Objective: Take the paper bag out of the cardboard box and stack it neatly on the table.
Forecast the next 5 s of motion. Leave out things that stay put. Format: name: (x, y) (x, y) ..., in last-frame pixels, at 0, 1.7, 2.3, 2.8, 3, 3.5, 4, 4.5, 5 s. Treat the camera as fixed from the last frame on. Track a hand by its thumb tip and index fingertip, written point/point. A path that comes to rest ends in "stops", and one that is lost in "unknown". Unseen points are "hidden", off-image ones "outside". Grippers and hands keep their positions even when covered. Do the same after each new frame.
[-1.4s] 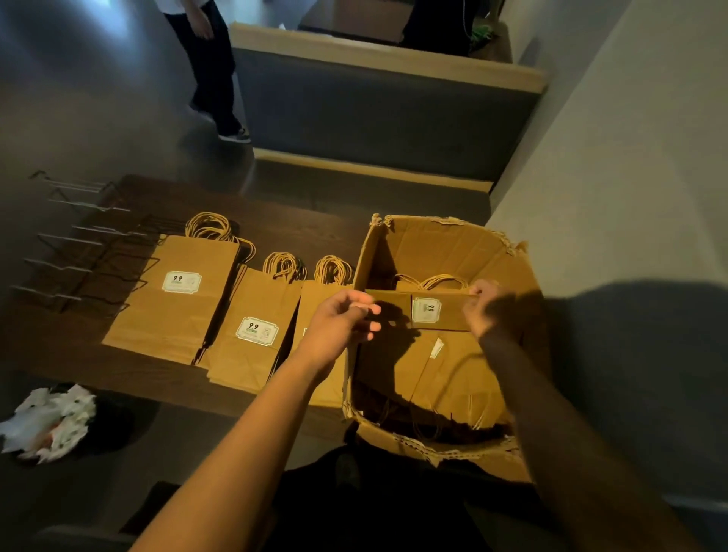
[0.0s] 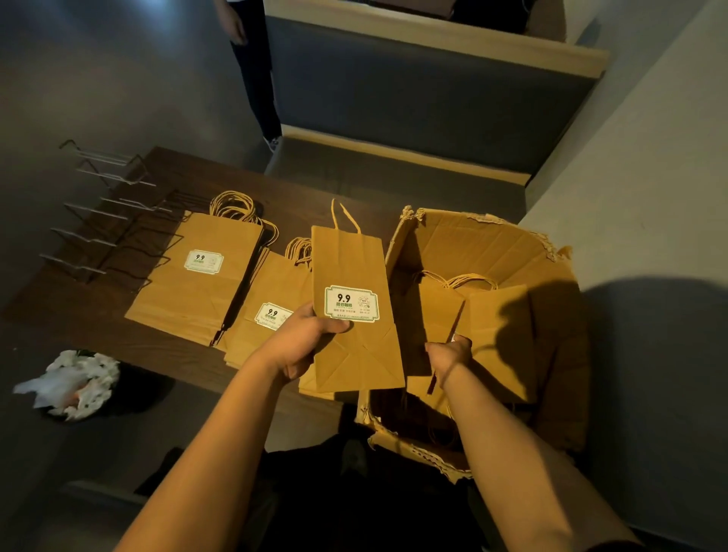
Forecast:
small brown paper bag: (435, 330) (335, 349) (348, 328) hidden hidden hidden hidden hidden hidden
small brown paper bag: hidden (437, 324) (464, 286) (364, 350) (358, 346) (350, 343) (348, 349) (350, 338) hidden
small brown paper bag: hidden (486, 334) (486, 334) (486, 334) (486, 334) (473, 347) (466, 338) (473, 311) (361, 337)
left hand: (348, 328)/(352, 307) (325, 343)/(329, 325) (337, 322)/(328, 315) (349, 303)/(371, 310) (357, 337)/(367, 321) (349, 335)/(349, 319) (344, 338)/(348, 323) (345, 332)/(352, 319) (344, 313)/(368, 328)
right hand: (424, 346)/(449, 338) (422, 341)/(450, 346) (491, 279)/(480, 282) (340, 300)/(330, 280) (406, 265)/(398, 249) (455, 354)/(495, 339) (441, 362)/(484, 340) (506, 311)/(519, 287) (416, 319)/(396, 320)

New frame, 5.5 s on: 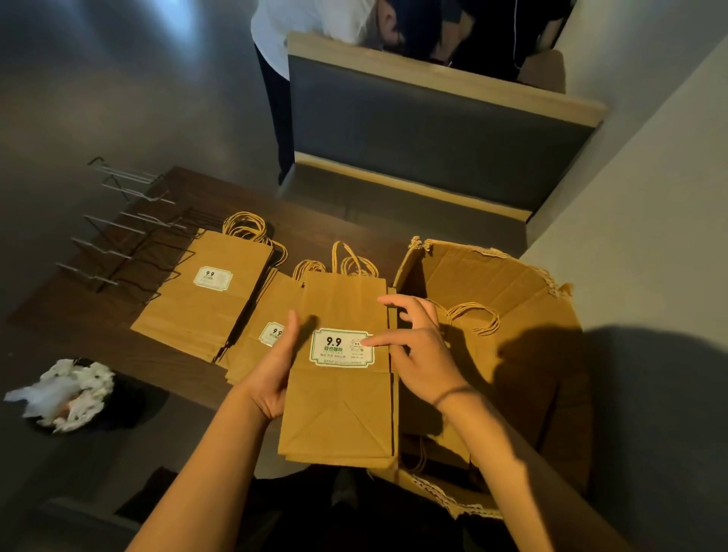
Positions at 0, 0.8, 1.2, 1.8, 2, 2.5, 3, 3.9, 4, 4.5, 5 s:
small brown paper bag: (341, 364) (281, 329) (268, 333) stops
small brown paper bag: hidden hidden hidden hidden (413, 361) (418, 365) (466, 265) (378, 347) (373, 347) (376, 328) (341, 328)
large brown paper bag: hidden hidden hidden hidden hidden (488, 383) (496, 389) (509, 401) (509, 400) (486, 332) (374, 305)
left hand: (310, 309)/(347, 334) (235, 379)/(239, 352) (227, 378)/(230, 356) (312, 286)/(321, 293) (355, 286)/(366, 293) (385, 330)/(393, 332) (368, 314)/(399, 343) (365, 338)/(367, 332) (365, 337)/(362, 331) (370, 331)/(369, 306) (332, 326)/(336, 318)
right hand: (389, 336)/(363, 339) (285, 326)/(305, 314) (281, 328)/(285, 320) (388, 280)/(380, 274) (446, 322)/(443, 319) (409, 395)/(439, 381) (475, 312)/(471, 307) (453, 404)/(473, 389) (452, 401)/(468, 388) (503, 314)/(503, 298) (369, 312)/(363, 297)

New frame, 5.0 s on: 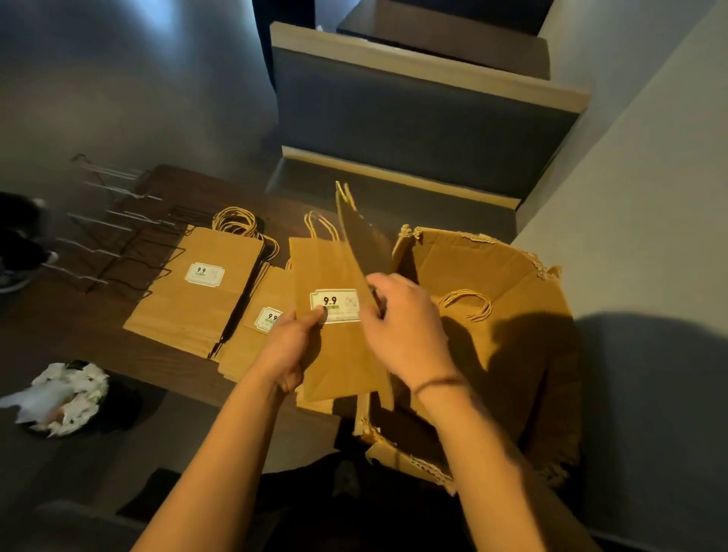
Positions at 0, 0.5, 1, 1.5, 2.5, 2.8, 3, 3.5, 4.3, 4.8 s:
small brown paper bag: (334, 316) (272, 329) (265, 328) (258, 326) stops
large brown paper bag: (366, 290) (345, 262) (211, 235) (196, 270) (194, 287) stops
large brown paper bag: hidden hidden hidden hidden (462, 373) (462, 373) (462, 373) (457, 330) (381, 309) (360, 322)
left hand: (326, 315)/(329, 307) (260, 327)/(249, 303) (203, 305)/(227, 270) (143, 298)/(139, 281) (298, 274)/(306, 270) (372, 302)/(379, 299) (383, 315)/(390, 310) (381, 308)/(388, 303) (363, 328)/(364, 297) (333, 345)/(334, 309)
right hand: (361, 297)/(355, 283) (330, 236)/(331, 228) (184, 241)/(195, 232) (228, 282)/(238, 277) (427, 296)/(426, 294) (445, 427)/(455, 362) (467, 428)/(465, 374) (478, 346)/(478, 341) (428, 329)/(433, 325) (444, 379)/(478, 373)

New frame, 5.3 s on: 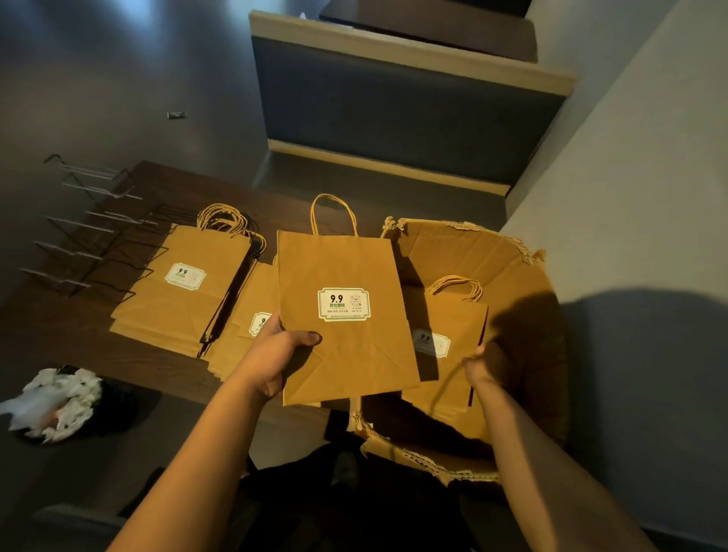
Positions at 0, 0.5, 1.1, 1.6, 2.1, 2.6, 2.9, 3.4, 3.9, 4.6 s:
large brown paper bag: (345, 318) (332, 309) hidden hidden hidden hidden hidden hidden hidden hidden
large brown paper bag: (441, 351) (503, 285) (303, 331) (322, 326) (330, 332) (316, 323) (292, 313) hidden hidden hidden
large brown paper bag: hidden hidden hidden (435, 358) (439, 354) (521, 317) (463, 259) (307, 313) (207, 268) (177, 286)
left hand: (317, 343)/(314, 312) (297, 329)/(295, 297) (270, 295)/(310, 312) (294, 339)/(296, 322) (298, 349)/(300, 331) (291, 332)/(293, 317) (290, 320)/(293, 308) (270, 327)/(263, 293) (149, 304)/(155, 304) (122, 312)/(109, 310)
right hand: (459, 361)/(470, 359) (572, 303)/(574, 292) (377, 323)/(392, 324) (449, 365)/(463, 368) (445, 369)/(469, 370) (554, 308)/(546, 294) (493, 291)/(482, 266) (347, 312)/(368, 292) (239, 269)/(251, 249) (205, 303)/(232, 279)

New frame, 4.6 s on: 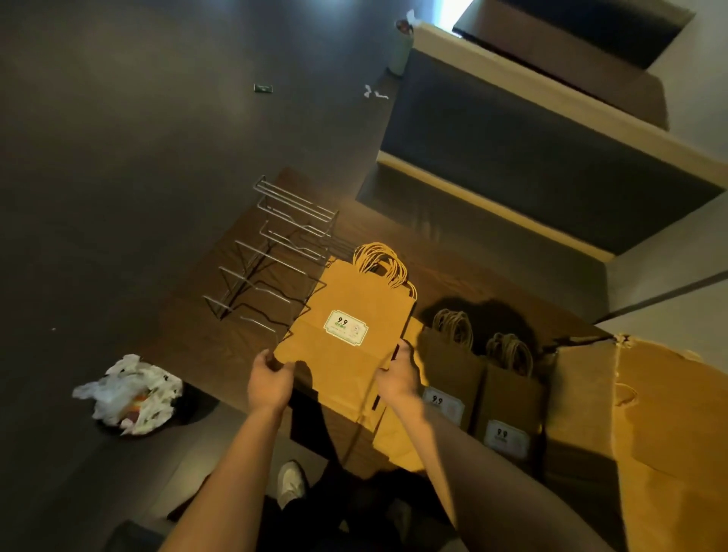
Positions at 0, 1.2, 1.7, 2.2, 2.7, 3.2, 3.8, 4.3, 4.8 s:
large brown paper bag: (344, 338) (372, 355) (372, 355) (372, 355) (372, 355) (372, 355) hidden hidden hidden
large brown paper bag: (602, 469) (602, 469) (602, 469) (593, 463) (636, 460) outside (392, 324) (338, 336) (338, 336)
left hand: (292, 361)/(269, 349) (597, 457)/(598, 453) (635, 493)/(633, 485) (636, 489)/(629, 478) (622, 481)/(625, 477) (685, 461)/(662, 437) (344, 357)/(332, 344) (294, 357)/(292, 344) (321, 363)/(322, 348)
right hand: (377, 367)/(400, 340) (634, 479)/(631, 476) (605, 486)/(622, 483) (607, 489)/(627, 478) (681, 480)/(669, 464) outside (443, 370)/(455, 342) (386, 400)/(382, 386) (370, 406)/(371, 392)

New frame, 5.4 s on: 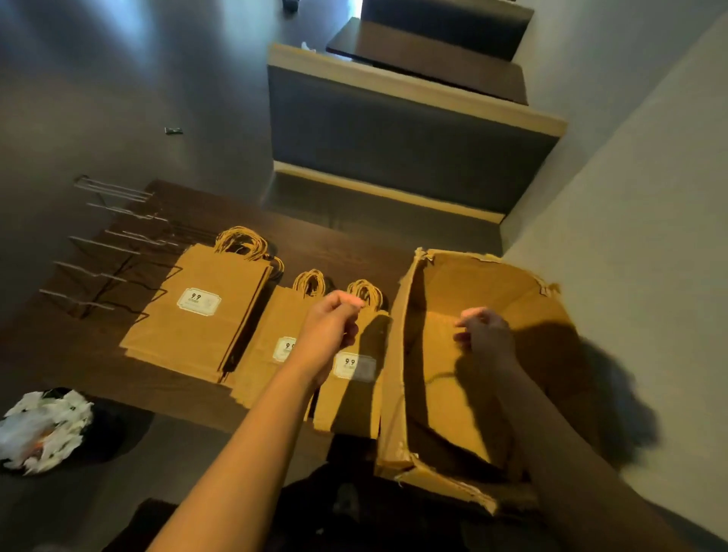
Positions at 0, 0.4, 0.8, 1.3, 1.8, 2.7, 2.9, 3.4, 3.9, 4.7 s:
large brown paper bag: (444, 381) (444, 381) (453, 379) (455, 333) (422, 308) (359, 315) (365, 320) hidden hidden hidden
large brown paper bag: hidden hidden hidden hidden (493, 433) (477, 393) (515, 327) (374, 347) (369, 345) (223, 297)
left hand: (356, 306)/(363, 306) (467, 392)/(477, 392) (469, 423)/(475, 422) (457, 317)/(478, 346) (417, 306)/(426, 297) (343, 318)/(348, 307) (346, 320)/(345, 311) (316, 323)/(354, 331) (338, 350)/(335, 333) (159, 334)/(164, 325)
right hand: (466, 320)/(461, 319) (487, 392)/(492, 382) (496, 385)/(503, 375) (498, 361)/(485, 352) (505, 341)/(501, 335) (510, 361)/(513, 351) (554, 327)/(549, 307) (343, 412)/(338, 359) (410, 333)/(437, 304) (252, 309)/(254, 283)

